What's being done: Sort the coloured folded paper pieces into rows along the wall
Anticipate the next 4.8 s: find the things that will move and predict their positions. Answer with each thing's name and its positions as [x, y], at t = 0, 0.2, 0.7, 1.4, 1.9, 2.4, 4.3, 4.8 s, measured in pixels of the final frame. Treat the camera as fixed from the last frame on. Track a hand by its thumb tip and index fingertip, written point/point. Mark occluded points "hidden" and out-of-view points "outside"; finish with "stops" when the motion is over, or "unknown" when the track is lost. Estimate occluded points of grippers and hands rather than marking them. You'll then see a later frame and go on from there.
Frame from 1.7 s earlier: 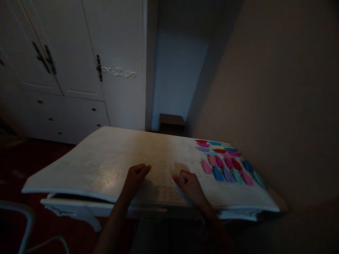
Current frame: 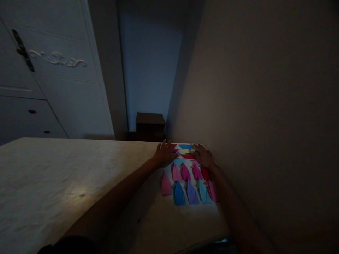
large blue folded paper: [179, 194] [179, 194] [179, 194] [179, 194] [179, 194] [179, 194] [179, 194] [167, 215]
lavender folded paper: [192, 193] [192, 193] [192, 193] [192, 193] [192, 193] [192, 193] [192, 193] [172, 204]
pink folded paper: [166, 184] [166, 184] [166, 184] [166, 184] [166, 184] [166, 184] [151, 196] [145, 210]
pale turquoise folded paper: [204, 193] [204, 193] [204, 193] [204, 193] [204, 193] [204, 193] hidden [176, 189]
magenta folded paper: [175, 150] [172, 154] [164, 163] [149, 181] [154, 190] [159, 200] [142, 203] [136, 215]
lavender folded paper: [160, 166] [160, 166] [160, 166] [160, 166] [165, 172] hidden hidden hidden
blue folded paper: [185, 147] [185, 147] [187, 147] [185, 147] [186, 147] [173, 156] hidden hidden
red folded paper: [188, 156] [188, 156] [186, 161] [185, 161] [185, 161] hidden [162, 168] hidden
pink folded paper: [176, 172] [176, 172] [176, 172] [176, 172] [176, 172] [178, 182] [158, 181] hidden
magenta folded paper: [185, 172] [185, 172] [185, 172] [185, 172] [185, 172] [186, 179] [167, 179] [162, 179]
red folded paper: [205, 173] [205, 173] [205, 173] [205, 173] [205, 173] [205, 182] hidden hidden
left hand: [179, 155]/[176, 145] [182, 156]/[180, 149] [176, 164]/[175, 157] [152, 189]/[149, 173] [167, 197]/[170, 175] [184, 172]/[177, 156] [157, 164]/[155, 157] [163, 192]/[159, 165]
right hand: [192, 151]/[193, 145] [190, 153]/[191, 149] [188, 156]/[187, 152] [191, 153]/[190, 149] [186, 156]/[186, 150] [180, 163]/[176, 159] unknown

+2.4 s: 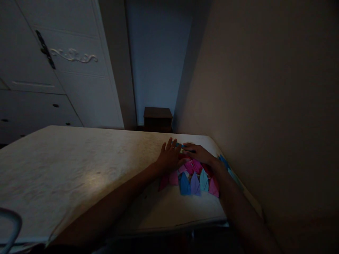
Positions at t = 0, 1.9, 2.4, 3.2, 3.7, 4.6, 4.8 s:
large blue folded paper: [184, 185] [184, 185] [170, 196] [149, 189] [112, 201] stops
lavender folded paper: [195, 184] [195, 184] [174, 186] [157, 184] [120, 188] stops
pink folded paper: [174, 179] [155, 179] [149, 188] hidden hidden hidden hidden
pale turquoise folded paper: [204, 181] hidden [179, 175] hidden hidden [118, 173] [118, 173]
pink folded paper: [213, 187] hidden hidden hidden hidden [132, 174] [132, 174]
red folded paper: hidden hidden hidden [89, 188] [25, 196] outside outside
magenta folded paper: [163, 183] [148, 185] [142, 192] hidden hidden hidden hidden
blue folded paper: [178, 145] hidden hidden [144, 146] [144, 146] [112, 142] [109, 146]
yellow folded paper: hidden hidden hidden [145, 151] [127, 148] [108, 148] [103, 151]
red folded paper: hidden [167, 157] hidden hidden [109, 155] [102, 158] [102, 158]
pink folded paper: [181, 169] [162, 167] hidden hidden hidden hidden hidden
magenta folded paper: [189, 167] [171, 166] [166, 165] hidden hidden hidden hidden
blue folded paper: hidden hidden [165, 147] [145, 148] [118, 147] hidden hidden
magenta folded paper: hidden hidden [167, 155] [142, 158] [112, 158] hidden hidden
pale turquoise folded paper: [235, 178] hidden hidden [166, 171] [118, 174] stops
left hand: [187, 161]/[181, 145] [162, 151]/[161, 146] [167, 175]/[163, 152] [147, 199]/[151, 168] [110, 182]/[117, 164] [94, 167]/[95, 153] [100, 169]/[99, 154]

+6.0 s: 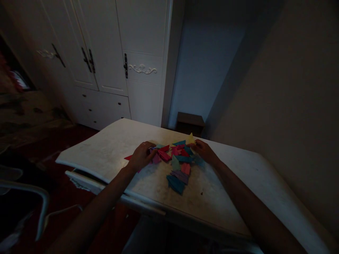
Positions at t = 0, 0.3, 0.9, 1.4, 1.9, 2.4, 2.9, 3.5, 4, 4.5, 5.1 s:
pale turquoise folded paper: [175, 164] [175, 164] [175, 164] [175, 164] [173, 160] [170, 156] [167, 152] [165, 150] [164, 148] [163, 149] [161, 147]
yellow folded paper: [190, 140] [202, 152] [202, 153] stops
red folded paper: [165, 149] [165, 149] [165, 149] [165, 149] [165, 149] [165, 149] [165, 149] [160, 143] [161, 144] [162, 144] [157, 141]
left hand: [157, 150]/[157, 148] [153, 148]/[154, 146] [143, 141]/[144, 140] [146, 156]/[147, 149] [155, 163]/[152, 155] [173, 189]/[176, 172] [164, 170]/[167, 162] [171, 159]/[171, 148] [166, 152]/[160, 143] [163, 153]/[160, 146] [161, 149]/[162, 145]
right hand: [190, 144]/[192, 149] [199, 147]/[200, 151] [188, 155]/[188, 154] [179, 174]/[175, 158] [164, 165]/[163, 150] [158, 155]/[153, 147] [173, 143]/[169, 133] [196, 144]/[198, 145] [196, 155]/[195, 146] [175, 159]/[176, 149] [165, 154]/[168, 147]

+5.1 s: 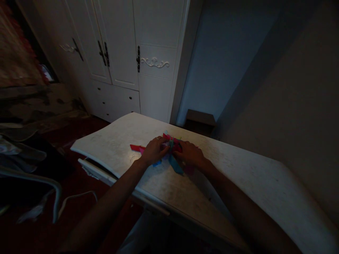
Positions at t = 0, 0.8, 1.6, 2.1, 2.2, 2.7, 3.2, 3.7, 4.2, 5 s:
pale turquoise folded paper: [169, 144] [164, 141] [144, 136] [141, 139] stops
left hand: [169, 147]/[171, 142] [168, 143]/[166, 148] [149, 134]/[144, 123] [170, 155]/[172, 149] [172, 159]/[171, 151] [171, 159]/[168, 146] [163, 146]/[162, 142] [161, 144]/[159, 135] [164, 145]/[163, 138] [160, 157]/[162, 152]
right hand: [173, 152]/[177, 144] [169, 152]/[172, 143] [179, 140]/[177, 137] [175, 165]/[172, 150] [175, 166]/[172, 150] [176, 156]/[171, 142] [184, 142]/[184, 134] [180, 144]/[180, 132] [185, 137]/[186, 125] [176, 156]/[178, 148]

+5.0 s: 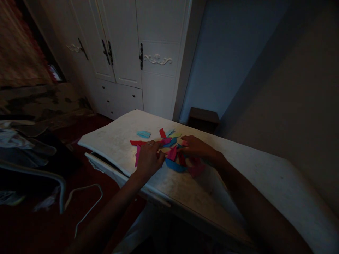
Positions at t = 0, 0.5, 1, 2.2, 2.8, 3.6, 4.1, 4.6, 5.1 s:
left hand: [162, 152]/[164, 147] [166, 154]/[166, 149] [166, 154]/[166, 154] [154, 152]/[158, 149] [158, 166]/[160, 153] [151, 150]/[150, 136] [158, 139]/[156, 131] [170, 126]/[168, 119] [163, 135]/[160, 127]
right hand: [178, 152]/[179, 144] [177, 157]/[172, 150] [181, 149]/[178, 144] [196, 136]/[196, 129] [183, 142]/[180, 136] [191, 141]/[187, 139] [190, 140]/[187, 138] [189, 139]/[188, 137] [194, 139]/[195, 136]

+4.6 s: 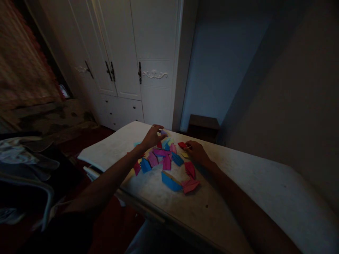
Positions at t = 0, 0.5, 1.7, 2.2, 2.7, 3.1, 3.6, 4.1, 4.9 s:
dark blue folded paper: [171, 182] [171, 182] [171, 182] [171, 182] [171, 182] [171, 182] [161, 178] [151, 172] [151, 172]
left hand: [166, 136]/[164, 130] [159, 146]/[156, 137] [140, 149]/[139, 143] [144, 155]/[147, 149] [137, 148]/[141, 153] [136, 150]/[142, 151] [140, 156]/[141, 159] [139, 154]/[136, 160] [144, 155]/[146, 149]
right hand: [185, 149]/[184, 146] [190, 148]/[192, 145] [170, 159]/[168, 147] [161, 159]/[155, 157] [170, 168]/[167, 162] [183, 176]/[174, 168] [164, 181]/[161, 175] [178, 168]/[176, 162] [161, 155]/[162, 148]

